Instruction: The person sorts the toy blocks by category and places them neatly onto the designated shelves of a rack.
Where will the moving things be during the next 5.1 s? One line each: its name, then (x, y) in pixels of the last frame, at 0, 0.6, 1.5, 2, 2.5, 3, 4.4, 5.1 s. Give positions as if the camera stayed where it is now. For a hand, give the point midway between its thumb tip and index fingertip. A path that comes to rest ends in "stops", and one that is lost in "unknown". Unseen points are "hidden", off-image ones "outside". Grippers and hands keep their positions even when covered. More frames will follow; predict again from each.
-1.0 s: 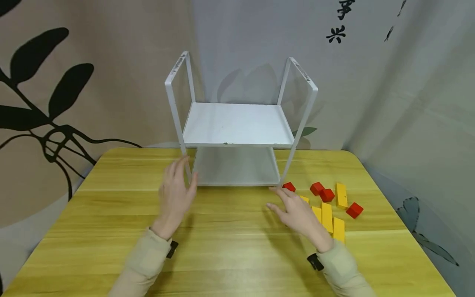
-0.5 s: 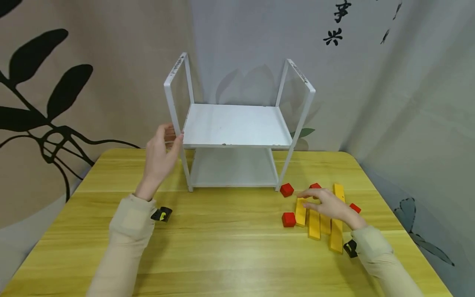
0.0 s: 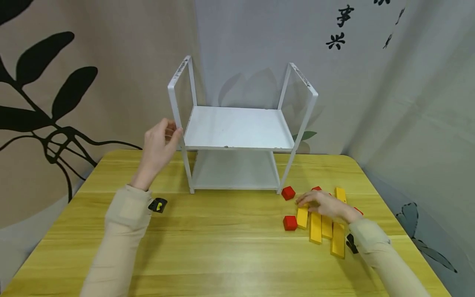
yellow rectangular block: (302, 216) (301, 210) (304, 200) (282, 181) (247, 152) (222, 134) (206, 132) (205, 132)
right hand: (298, 209) (301, 207) (303, 201) (284, 186) (248, 157) (220, 138) (202, 139) (224, 148)

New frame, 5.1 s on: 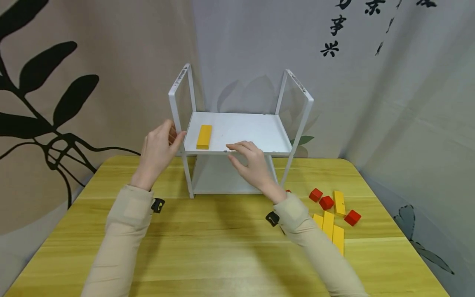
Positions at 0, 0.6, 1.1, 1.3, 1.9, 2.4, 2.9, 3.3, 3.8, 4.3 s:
yellow rectangular block: (318, 220) (318, 220) (318, 220) (316, 231) (308, 220) (309, 222) (308, 216) (308, 206) (293, 188) (264, 165)
right hand: (223, 152) (283, 190) (304, 214) (308, 221) (304, 217) (306, 218) (308, 215) (309, 208) (295, 191) (265, 169)

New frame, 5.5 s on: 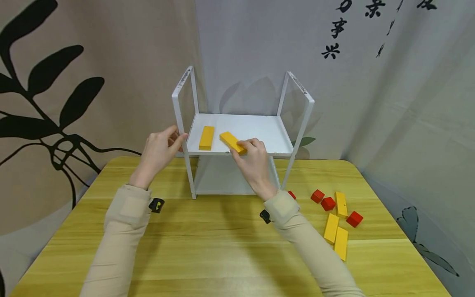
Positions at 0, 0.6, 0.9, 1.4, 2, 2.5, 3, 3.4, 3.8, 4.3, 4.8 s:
yellow rectangular block: (233, 143) (227, 140) stops
yellow rectangular block: (331, 229) (331, 229) (331, 229) (331, 229) (331, 229) (331, 229) (331, 229) (331, 229) (329, 226) (329, 225) (321, 218)
right hand: (230, 147) (226, 148) (221, 147) (221, 146) (241, 157) (280, 180) (304, 197) (320, 214) (327, 222) (325, 220) (321, 219)

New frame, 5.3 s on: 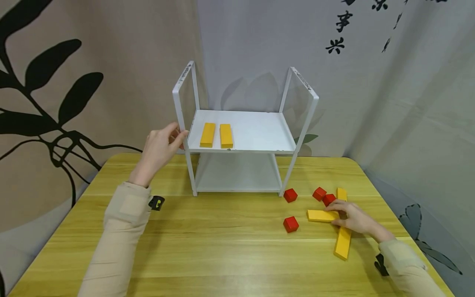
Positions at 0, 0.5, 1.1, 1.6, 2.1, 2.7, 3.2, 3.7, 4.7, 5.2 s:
yellow rectangular block: (323, 216) (318, 209) (299, 186) (278, 170) (256, 151) (248, 141) (246, 141) (243, 137) stops
right hand: (322, 217) (317, 210) (299, 191) (278, 175) (254, 156) (245, 145) (249, 147) (241, 144) (251, 157) (295, 194)

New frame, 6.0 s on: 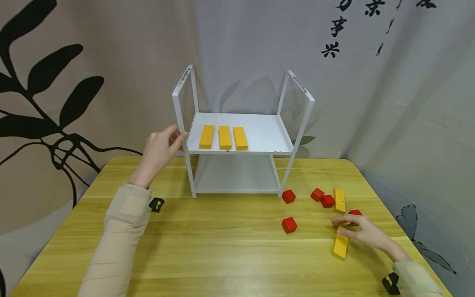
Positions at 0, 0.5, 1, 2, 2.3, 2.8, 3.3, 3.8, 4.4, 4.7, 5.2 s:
yellow rectangular block: (341, 243) (338, 242) (335, 237) (311, 205) (295, 190) (281, 167) (269, 150) (261, 144) (258, 143) (257, 142) (255, 139)
right hand: (330, 226) (331, 231) (333, 234) (313, 209) (297, 195) (281, 173) (266, 156) (258, 149) (257, 148) (257, 147) (254, 145)

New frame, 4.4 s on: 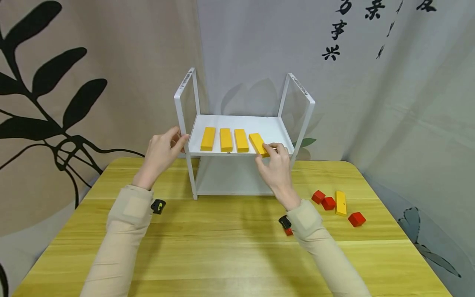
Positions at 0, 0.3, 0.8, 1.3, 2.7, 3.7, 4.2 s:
right hand: (258, 149) (257, 149) (255, 146) (258, 153) (331, 190) (331, 199) (337, 204)

